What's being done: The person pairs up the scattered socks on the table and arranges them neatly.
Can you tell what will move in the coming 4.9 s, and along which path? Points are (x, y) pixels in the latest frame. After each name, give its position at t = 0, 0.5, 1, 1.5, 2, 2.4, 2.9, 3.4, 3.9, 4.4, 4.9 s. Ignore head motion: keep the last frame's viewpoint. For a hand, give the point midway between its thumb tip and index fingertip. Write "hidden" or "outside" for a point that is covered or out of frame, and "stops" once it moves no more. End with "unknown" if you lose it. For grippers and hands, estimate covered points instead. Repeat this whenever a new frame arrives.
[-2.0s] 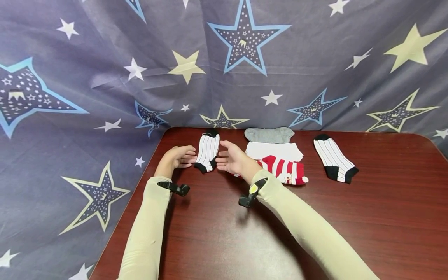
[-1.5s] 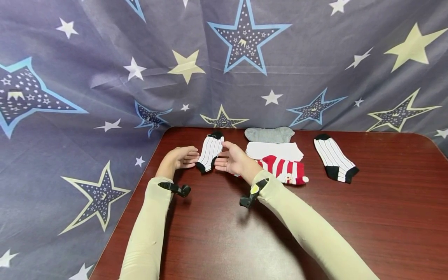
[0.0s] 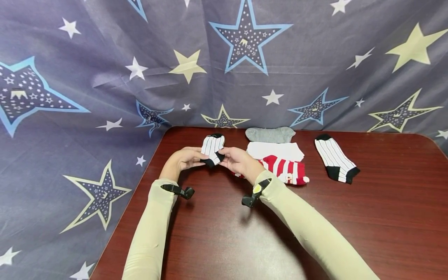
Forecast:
white pinstriped sock with black trim: (212, 150) (215, 151) (218, 152) (221, 154) (224, 152) (225, 150) (225, 149) (226, 148) (229, 148) (232, 146) (236, 147)
left hand: (204, 154) (208, 152) (209, 152) (213, 153) (215, 146) (215, 144) stops
right hand: (213, 150) (215, 152) (220, 153) (220, 156) (223, 153) (224, 157) (226, 152) (229, 154) (231, 153) (238, 149) (242, 149)

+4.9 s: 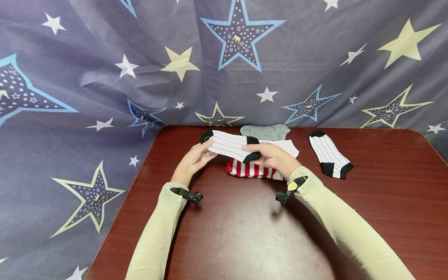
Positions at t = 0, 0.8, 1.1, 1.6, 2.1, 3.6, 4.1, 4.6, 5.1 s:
white pinstriped sock with black trim: (231, 145) (238, 148) (241, 149) (246, 152) (251, 155) (259, 164) (259, 166) stops
left hand: (209, 140) (213, 143) (215, 143) (218, 145) (222, 150) (228, 158) (228, 159) (227, 159) (225, 163)
right hand: (237, 147) (246, 147) (249, 150) (254, 152) (260, 153) (267, 158) stops

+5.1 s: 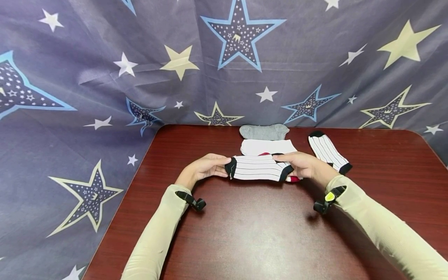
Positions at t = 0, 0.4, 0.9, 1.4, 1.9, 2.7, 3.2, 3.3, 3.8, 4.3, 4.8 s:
white pinstriped sock with black trim: (258, 168) (257, 168) (257, 170) (257, 171) (257, 173) (259, 175) (261, 176) (261, 176) (261, 179) (259, 180) (258, 185)
left hand: (224, 162) (223, 165) (222, 167) (223, 170) (223, 171) (224, 171) (226, 170) (226, 170) (224, 169) (225, 172) (225, 178)
right hand: (267, 159) (267, 160) (267, 162) (267, 162) (266, 164) (269, 166) (272, 167) (273, 167) (272, 171) (272, 172) (272, 176)

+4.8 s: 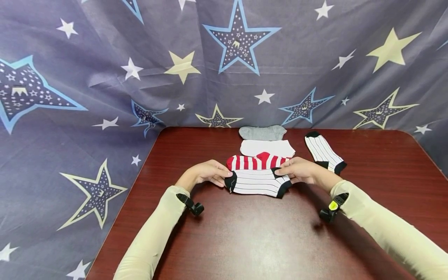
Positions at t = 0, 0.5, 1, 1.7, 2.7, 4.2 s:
left hand: (226, 176) (227, 176) (228, 172) (228, 175) (228, 175) (243, 149)
right hand: (271, 174) (269, 175) (269, 171) (273, 174) (278, 177) (292, 152)

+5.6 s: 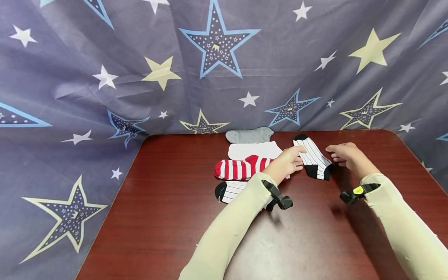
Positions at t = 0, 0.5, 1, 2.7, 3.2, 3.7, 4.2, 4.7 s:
white pinstriped sock with black trim: (313, 157) (311, 157) (311, 157) (299, 142) (291, 141) (282, 138) (269, 138) (266, 137)
left hand: (298, 152) (297, 154) (299, 155) (287, 138) (278, 136) (257, 136) (243, 134) (239, 137)

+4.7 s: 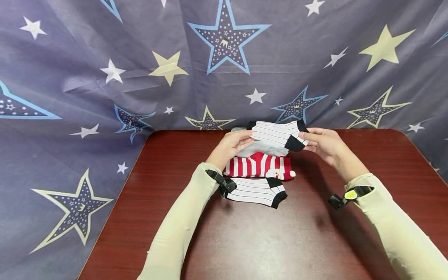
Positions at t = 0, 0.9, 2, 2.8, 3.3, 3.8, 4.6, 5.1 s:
white pinstriped sock with black trim: (277, 135) (291, 129) (277, 140) (276, 141) (275, 131) (272, 132) (267, 135) (263, 138)
left hand: (245, 134) (263, 120) (273, 119) (274, 123) (261, 130) (248, 132) (235, 130) (232, 128)
right hand: (294, 133) (287, 111) (281, 113) (278, 118) (285, 112) (291, 115) (284, 125) (280, 130)

